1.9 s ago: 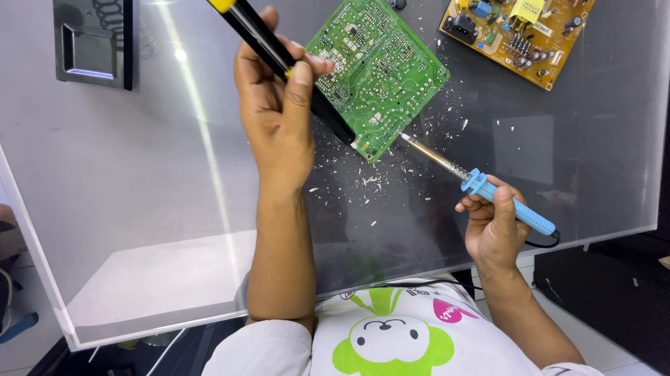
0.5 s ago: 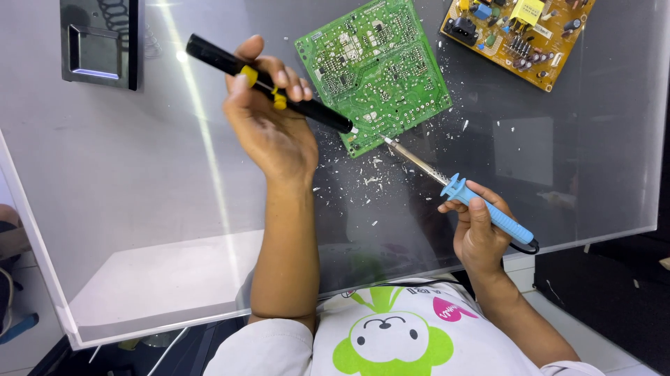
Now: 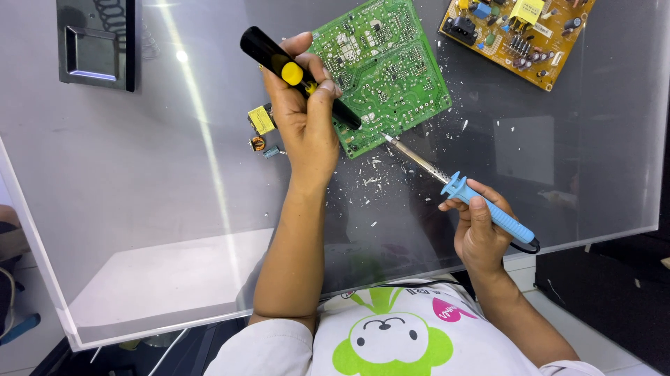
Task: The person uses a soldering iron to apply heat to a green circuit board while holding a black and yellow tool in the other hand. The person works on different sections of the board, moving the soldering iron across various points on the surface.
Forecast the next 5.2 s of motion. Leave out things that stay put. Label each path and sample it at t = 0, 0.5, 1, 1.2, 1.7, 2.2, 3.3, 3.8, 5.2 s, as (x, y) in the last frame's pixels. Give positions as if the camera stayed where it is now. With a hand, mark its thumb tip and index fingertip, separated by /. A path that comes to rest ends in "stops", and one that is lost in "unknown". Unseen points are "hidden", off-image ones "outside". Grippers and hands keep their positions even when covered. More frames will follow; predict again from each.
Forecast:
blue soldering iron: (461, 190) (459, 190) (461, 186) (469, 180) (480, 148) (478, 152) (471, 171) (472, 168) (458, 176)
black and yellow desoldering pump: (304, 81) (307, 82) (316, 81) (325, 71) (315, 71) (340, 72) (258, 99) (272, 99) (296, 86)
left hand: (327, 85)/(305, 42) (334, 90)/(313, 45) (337, 91)/(323, 42) (348, 75)/(310, 18) (340, 74)/(298, 19) (366, 77)/(332, 22) (238, 85)/(258, 76) (251, 89)/(283, 83) (310, 81)/(311, 68)
right hand: (477, 197)/(471, 183) (475, 199)/(469, 183) (479, 192)/(471, 179) (484, 178)/(476, 169) (499, 133)/(487, 137) (499, 139)/(485, 143) (492, 168)/(479, 162) (492, 166)/(479, 160) (457, 183)/(462, 169)

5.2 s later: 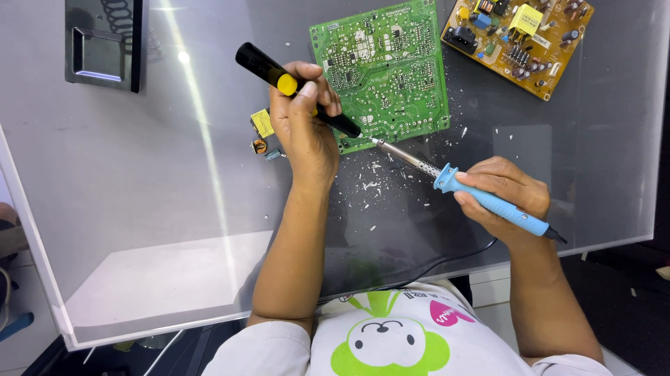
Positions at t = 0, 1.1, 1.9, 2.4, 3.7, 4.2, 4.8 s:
blue soldering iron: (456, 183) (521, 180) (451, 186) (473, 174) (462, 184) (455, 193) (455, 192)
black and yellow desoldering pump: (299, 92) (368, 84) (261, 109) (302, 114) (304, 115) (301, 106) (323, 99)
left hand: (313, 87)/(314, 75) (389, 101)/(388, 64) (254, 92)/(259, 78) (281, 107)/(319, 96) (288, 110)/(329, 101) (286, 101)/(313, 87) (340, 97)/(337, 77)
right hand: (456, 190)/(460, 176) (549, 182)/(534, 173) (464, 188)/(459, 175) (491, 174)/(480, 164) (470, 184)/(471, 174) (455, 198)/(461, 188) (458, 198)/(463, 186)

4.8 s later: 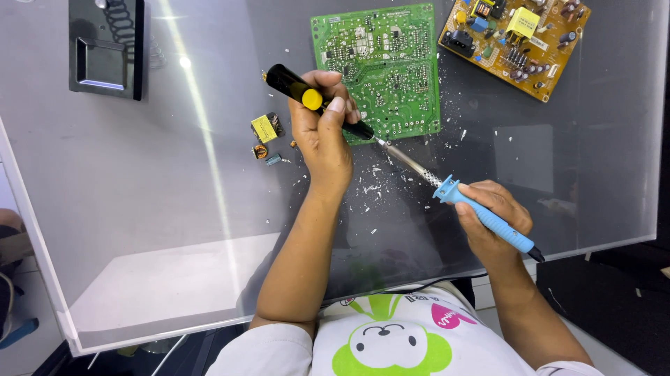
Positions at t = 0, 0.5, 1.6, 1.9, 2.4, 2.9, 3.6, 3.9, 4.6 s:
blue soldering iron: (454, 194) (478, 184) (461, 191) (458, 195) (458, 195) (484, 189) (471, 190) (465, 192) (466, 182)
black and yellow desoldering pump: (321, 104) (341, 107) (333, 103) (335, 103) (343, 104) (352, 101) (271, 119) (277, 116) (305, 121)
left hand: (338, 102)/(335, 83) (369, 110)/(360, 82) (358, 109)/(350, 77) (360, 110)/(353, 77) (368, 111)/(364, 79) (375, 110)/(373, 76) (256, 111)/(267, 100) (259, 106)/(285, 97) (329, 105)/(330, 99)
right hand: (457, 201)/(462, 189) (496, 188)/(485, 174) (473, 196)/(468, 183) (461, 200)/(465, 187) (461, 202)/(465, 187) (505, 193)/(493, 183) (487, 193)/(479, 181) (480, 195)/(473, 181) (485, 183)/(473, 171)

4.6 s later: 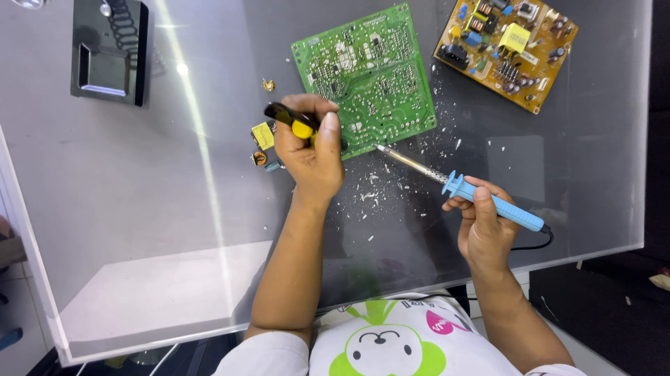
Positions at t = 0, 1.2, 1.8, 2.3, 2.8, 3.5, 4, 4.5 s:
blue soldering iron: (462, 188) (467, 152) (468, 138) (468, 143) (465, 154) (458, 177) (467, 184) (459, 187)
black and yellow desoldering pump: (306, 126) (305, 126) (306, 124) (314, 106) (326, 101) (343, 104) (331, 106) (252, 128)
left hand: (330, 111)/(331, 106) (337, 112)/(330, 108) (332, 117)/(327, 108) (343, 116)/(326, 78) (352, 113)/(334, 65) (368, 115)/(354, 67) (358, 114)/(349, 76) (228, 115)/(239, 100)
right hand: (480, 189)/(468, 177) (480, 150)/(470, 143) (482, 140)/(470, 128) (482, 147)/(474, 134) (478, 157)/(468, 143) (480, 174)/(463, 172) (491, 186)/(474, 180) (481, 189)/(466, 181)

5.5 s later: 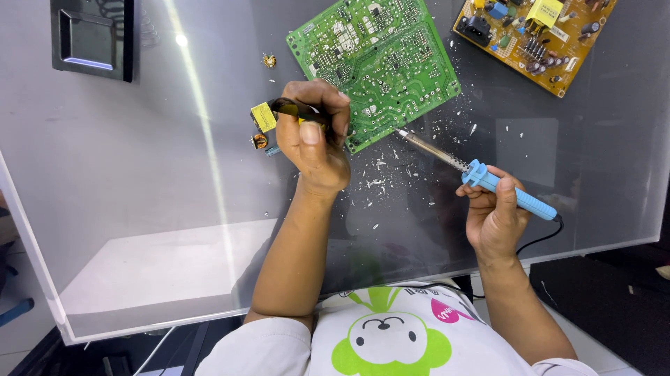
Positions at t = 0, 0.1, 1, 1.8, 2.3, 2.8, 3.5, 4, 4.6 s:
blue soldering iron: (481, 175) (478, 176) (487, 176) (482, 176) (483, 174) (510, 179) (476, 177) (468, 178) (463, 172)
black and yellow desoldering pump: (308, 116) (306, 115) (306, 115) (334, 86) (346, 85) (363, 89) (265, 110) (273, 92) (277, 74)
left hand: (311, 121)/(343, 101) (305, 121)/(340, 101) (309, 124)/(335, 102) (363, 98)/(347, 52) (374, 100)/(363, 48) (394, 109)/(393, 63) (244, 93)/(235, 54) (271, 90)/(254, 44) (268, 65)/(232, 34)
right hand: (506, 179)/(491, 165) (503, 180)/(489, 166) (493, 181)/(495, 167) (482, 183)/(489, 168) (487, 179)/(491, 165) (540, 184)/(515, 177) (503, 177)/(484, 172) (495, 182)/(479, 173) (490, 176)/(472, 166)

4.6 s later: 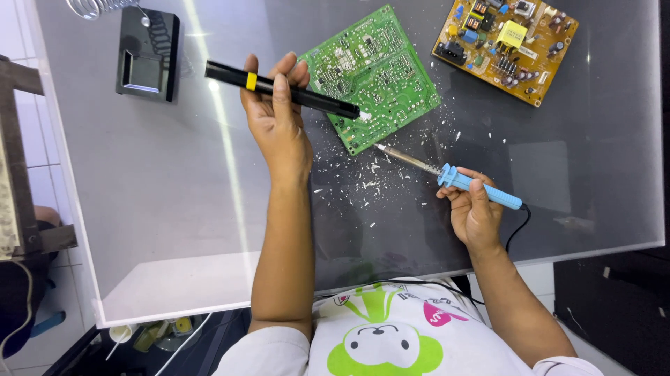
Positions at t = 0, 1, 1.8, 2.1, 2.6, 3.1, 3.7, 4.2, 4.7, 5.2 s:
blue soldering iron: (452, 178) (551, 58) (468, 113) (464, 115) (465, 117) (447, 130) (450, 133) (444, 134) (428, 135) (421, 142)
black and yellow desoldering pump: (285, 90) (257, 125) (276, 111) (281, 112) (281, 112) (265, 116) (274, 117) (274, 117) (271, 102) (269, 103)
green circuit board: (370, 79) (370, 79) (370, 79) (370, 79) (370, 79) (362, 86) (356, 83) stops
left hand: (277, 81)/(253, 61) (274, 119)/(218, 103) (281, 104)/(248, 87) (291, 106)/(255, 85) (296, 107)/(254, 83) (281, 111)/(236, 88) (290, 111)/(250, 88) (290, 111)/(250, 87) (292, 100)/(261, 76) (275, 101)/(254, 78)
right hand: (476, 180)/(460, 172) (590, 42)/(571, 43) (498, 95)/(471, 104) (493, 98)/(467, 108) (494, 99)/(468, 109) (468, 115)/(454, 124) (474, 121)/(457, 125) (462, 123)/(451, 128) (424, 121)/(430, 126) (420, 134)/(423, 135)

